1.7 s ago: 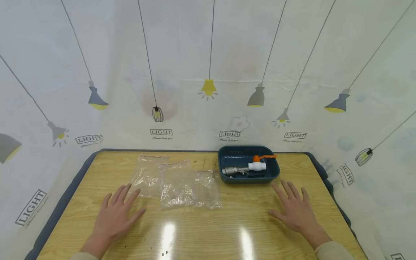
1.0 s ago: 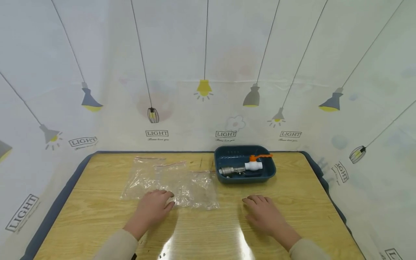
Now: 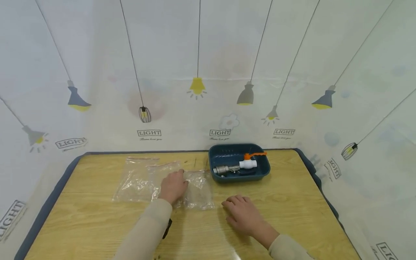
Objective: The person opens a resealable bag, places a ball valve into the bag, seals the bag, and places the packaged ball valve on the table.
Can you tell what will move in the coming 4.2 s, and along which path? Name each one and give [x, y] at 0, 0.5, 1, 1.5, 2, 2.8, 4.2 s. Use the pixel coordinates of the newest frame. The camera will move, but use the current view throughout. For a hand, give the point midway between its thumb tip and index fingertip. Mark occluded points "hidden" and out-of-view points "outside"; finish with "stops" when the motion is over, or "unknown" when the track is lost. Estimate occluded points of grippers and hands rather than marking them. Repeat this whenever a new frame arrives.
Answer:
clear resealable plastic bag: [195, 190] [196, 190] [197, 192] [192, 193] [195, 197] [193, 204] [194, 204]
left hand: [187, 175] [189, 171] [188, 173] [187, 174] [195, 176] [197, 182] [205, 199]
right hand: [224, 207] [223, 207] [223, 208] [222, 207] [225, 200] [218, 199] [217, 206]

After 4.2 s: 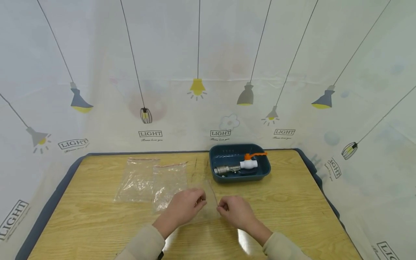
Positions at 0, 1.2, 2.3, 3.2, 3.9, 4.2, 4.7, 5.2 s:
clear resealable plastic bag: [195, 204] [193, 207] [197, 211] [199, 214] stops
left hand: [206, 198] [203, 185] [210, 193] [209, 195] [209, 198] [207, 199] [204, 199] [205, 195]
right hand: [218, 206] [214, 208] [212, 200] [209, 199] [209, 200] [209, 200] [212, 198] [210, 201]

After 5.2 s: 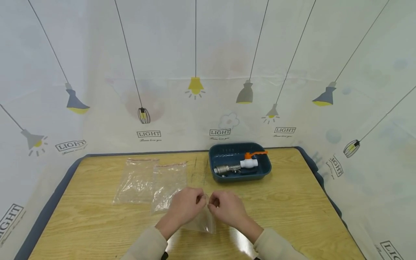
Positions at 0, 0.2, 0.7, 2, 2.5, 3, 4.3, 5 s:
clear resealable plastic bag: [198, 215] [199, 215] [198, 208] [197, 209] [197, 208] [197, 207] [189, 205] [188, 203]
left hand: [205, 196] [203, 196] [199, 193] [206, 200] [204, 204] [198, 206] [196, 204] [194, 200]
right hand: [210, 201] [211, 202] [214, 206] [210, 202] [209, 200] [216, 200] [231, 183] [239, 169]

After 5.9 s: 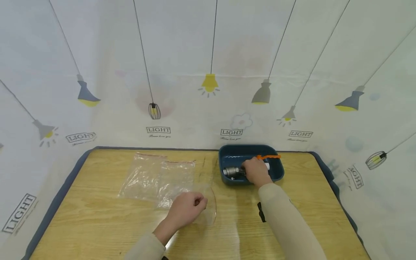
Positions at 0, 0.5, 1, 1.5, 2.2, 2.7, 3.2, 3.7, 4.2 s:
clear resealable plastic bag: [196, 204] [195, 204] [195, 205] [196, 206] [197, 206] [197, 209] [197, 211] [198, 213] [193, 210]
metal ball valve with dark handle: [243, 170] [243, 169] [246, 165] [245, 167] [231, 190] [220, 205] [219, 206] [218, 205] [217, 209]
right hand: [244, 169] [243, 166] [246, 162] [245, 166] [234, 189] [222, 202] [218, 204] [215, 202] [217, 205]

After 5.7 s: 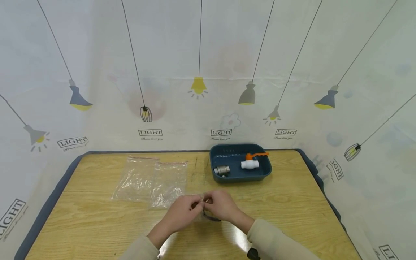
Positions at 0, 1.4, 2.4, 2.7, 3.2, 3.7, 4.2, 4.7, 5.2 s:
metal ball valve with dark handle: [204, 207] [195, 212] [200, 214] [201, 216] [203, 218] [204, 216] [201, 211] stops
left hand: [201, 203] [195, 187] [188, 182] [190, 184] [191, 187] [197, 188] [200, 189] [202, 190] [203, 192]
right hand: [202, 200] [204, 197] [203, 200] [206, 199] [211, 193] [209, 183] [203, 187] [204, 191] [204, 193]

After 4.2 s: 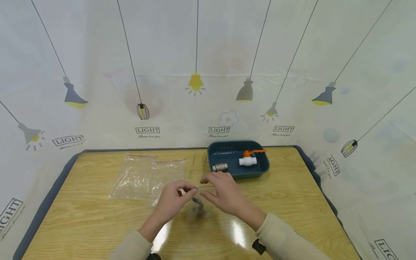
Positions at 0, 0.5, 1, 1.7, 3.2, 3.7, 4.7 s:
right hand: [201, 185] [201, 189] [202, 191] [202, 191] [204, 191] [205, 192] [209, 191]

